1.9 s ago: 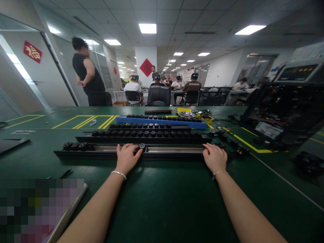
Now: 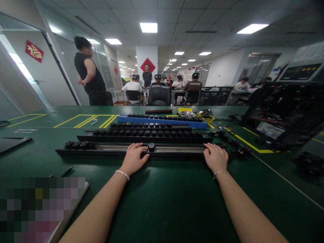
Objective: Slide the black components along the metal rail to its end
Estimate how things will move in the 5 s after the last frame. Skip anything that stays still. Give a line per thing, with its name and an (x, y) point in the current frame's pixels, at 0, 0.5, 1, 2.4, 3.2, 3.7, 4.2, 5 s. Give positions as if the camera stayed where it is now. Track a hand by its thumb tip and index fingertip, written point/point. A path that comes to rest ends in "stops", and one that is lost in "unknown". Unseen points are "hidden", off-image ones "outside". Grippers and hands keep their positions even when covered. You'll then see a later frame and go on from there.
black plastic component: (152, 147) (153, 147) (156, 147) (162, 148) (164, 147) (168, 148) (169, 147) (172, 147)
left hand: (148, 154)/(148, 149) (149, 156)/(149, 150) (151, 158)/(153, 150) (155, 162)/(159, 151) stops
right hand: (207, 150)/(203, 145) (207, 149)/(203, 145) (207, 150)/(203, 145) (169, 153)/(170, 145) (163, 149)/(165, 146) (167, 148)/(168, 145) (168, 148)/(170, 145) (171, 149)/(173, 145)

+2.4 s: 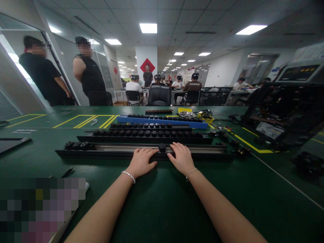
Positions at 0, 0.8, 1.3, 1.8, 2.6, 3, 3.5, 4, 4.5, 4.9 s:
black plastic component: (162, 148) (164, 148) (168, 148) (169, 147) (172, 147) (175, 148) (178, 148) (180, 148) (181, 148) (185, 148)
right hand: (169, 153)/(170, 146) (163, 149)/(165, 146) (167, 149)/(168, 145) (169, 149)/(170, 145) (171, 149)/(173, 146) (174, 149)/(175, 146) (176, 149)/(178, 146) (179, 149)/(180, 146) (179, 149)/(181, 146) (183, 149)/(184, 146)

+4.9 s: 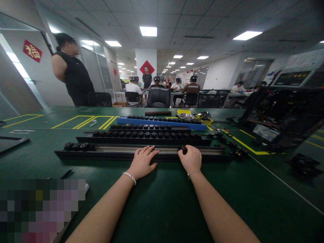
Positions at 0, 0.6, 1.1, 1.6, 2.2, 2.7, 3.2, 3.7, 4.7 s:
black plastic component: (184, 149) (185, 149) (190, 149) (193, 149) (195, 149) (199, 149) (200, 150) (204, 150) (213, 150)
right hand: (182, 150)/(183, 148) (183, 150)/(184, 147) (188, 150)/(189, 148) (190, 150)/(191, 149) (193, 150)/(194, 149) (196, 150)/(197, 148) (197, 151)/(198, 148) (201, 151)/(202, 149) (209, 151)/(211, 149)

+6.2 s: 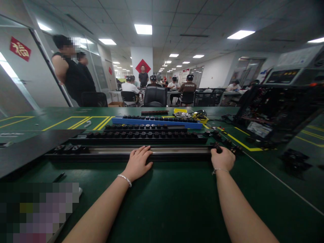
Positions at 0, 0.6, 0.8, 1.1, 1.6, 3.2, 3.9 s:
black plastic component: (219, 149) (223, 150) (224, 150) (227, 150) (230, 151) (251, 156) (238, 153)
right hand: (215, 149)/(217, 148) (219, 149)/(220, 148) (220, 149)/(222, 148) (222, 150)/(225, 148) (225, 150)/(228, 149) (243, 155)/(252, 157) (232, 153)/(236, 156)

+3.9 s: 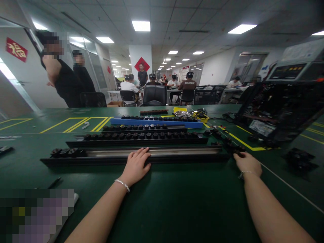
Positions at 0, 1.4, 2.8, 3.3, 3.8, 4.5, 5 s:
black plastic component: (74, 152) (70, 151) (78, 150) (83, 151) (87, 151) (93, 151) (99, 151)
left hand: (148, 164)/(151, 156) (81, 151)/(73, 150) (88, 150)/(80, 149) (92, 150)/(83, 154) (96, 150)/(87, 155) (99, 150)/(92, 155) (105, 151)/(97, 156)
right hand: (233, 154)/(238, 156) (212, 148)/(207, 145) stops

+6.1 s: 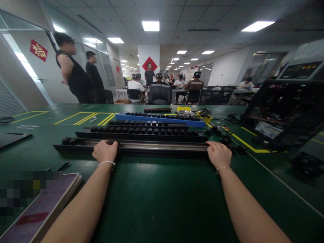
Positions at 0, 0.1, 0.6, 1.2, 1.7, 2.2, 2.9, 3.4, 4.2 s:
black plastic component: (110, 142) (110, 142) (115, 142) (119, 142) (121, 142) (123, 143) (126, 142) (127, 143) (130, 143)
left hand: (116, 142)/(110, 142) (116, 142)/(110, 142) (119, 142)/(114, 143) (123, 142)/(118, 144) (125, 142)/(120, 144) (127, 142)/(121, 144) (131, 143)/(125, 145) (132, 143)/(126, 144) (134, 143)/(128, 145)

